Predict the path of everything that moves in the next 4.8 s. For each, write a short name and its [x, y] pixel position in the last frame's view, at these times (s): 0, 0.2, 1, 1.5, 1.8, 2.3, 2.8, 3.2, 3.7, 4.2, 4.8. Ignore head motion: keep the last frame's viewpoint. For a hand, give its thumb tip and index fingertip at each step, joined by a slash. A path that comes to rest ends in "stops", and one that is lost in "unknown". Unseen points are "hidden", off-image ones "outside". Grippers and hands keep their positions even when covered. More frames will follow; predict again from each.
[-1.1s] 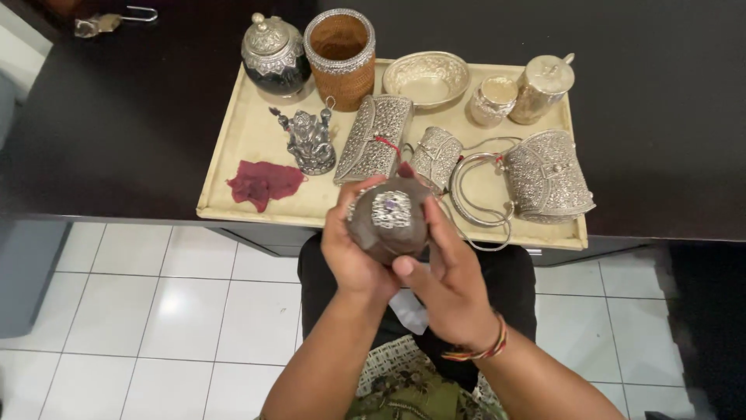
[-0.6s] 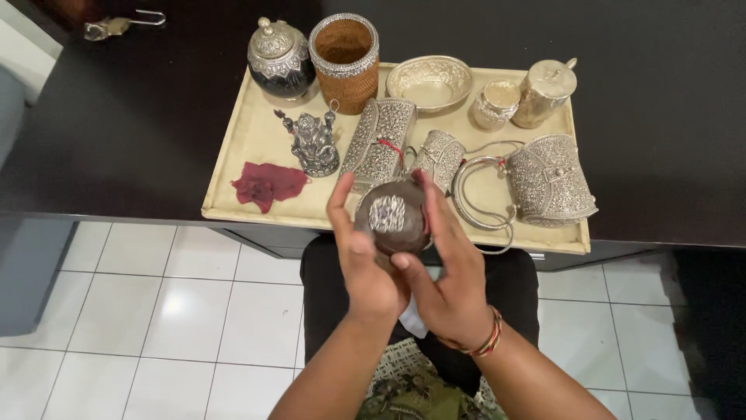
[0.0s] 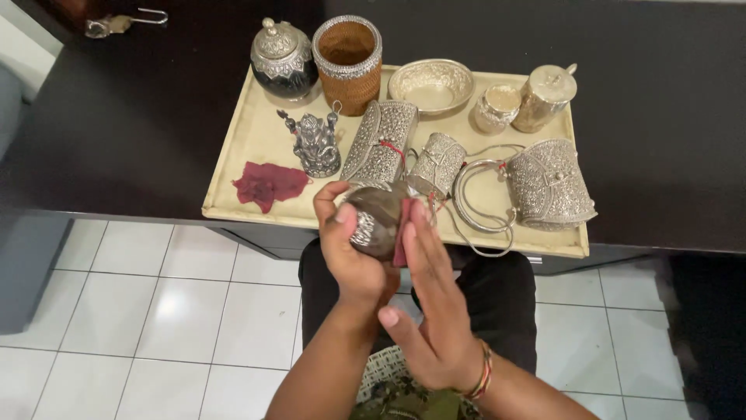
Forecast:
brown carved figurine with silver ornament: [377, 219] [392, 232] [385, 224] [392, 232] [376, 222] [387, 225] [402, 239] [377, 215] [372, 218] [372, 215] [383, 212]
small dark red polishing cloth: [403, 231] [404, 220] [407, 182] [413, 186] [407, 217] [411, 204] [415, 189] [399, 243] [409, 219] [438, 240] [448, 222]
left hand: [350, 212]/[346, 192] [368, 227]/[365, 200] [347, 219]/[355, 196] [366, 225]/[367, 201] [342, 214]/[353, 190] [353, 213]/[366, 194] [382, 232]/[381, 201] [331, 200]/[353, 190] [323, 202]/[367, 192] [331, 195]/[354, 178] [338, 182]/[366, 171]
right hand: [391, 309]/[408, 229] [408, 264]/[423, 185] [404, 261]/[427, 190] [405, 265]/[423, 194] [385, 296]/[414, 222] [399, 265]/[416, 200] [427, 259]/[427, 186] [372, 315]/[400, 248] [400, 279]/[410, 231] [453, 243]/[454, 240] [464, 210]/[478, 206]

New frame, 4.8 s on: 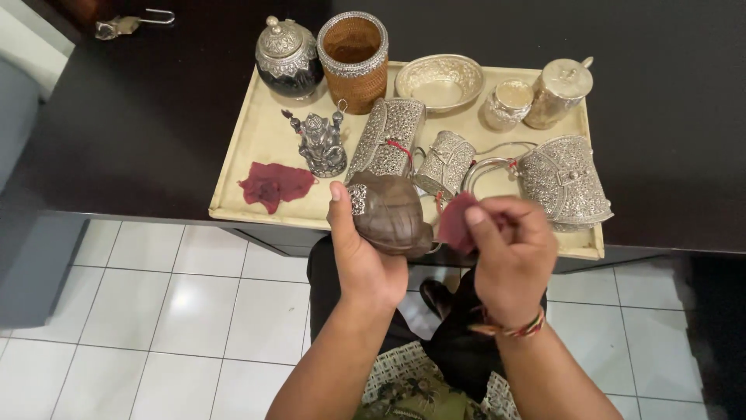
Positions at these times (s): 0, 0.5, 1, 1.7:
small dark red polishing cloth: [456, 224] [426, 236] [436, 219] [442, 226]
left hand: [343, 184]/[373, 172] [327, 184]/[390, 174] [343, 192]/[389, 174] [311, 213]/[354, 207]
right hand: [472, 212]/[488, 208] [445, 250]/[429, 234] [433, 233]/[440, 221] [441, 249]/[444, 230]

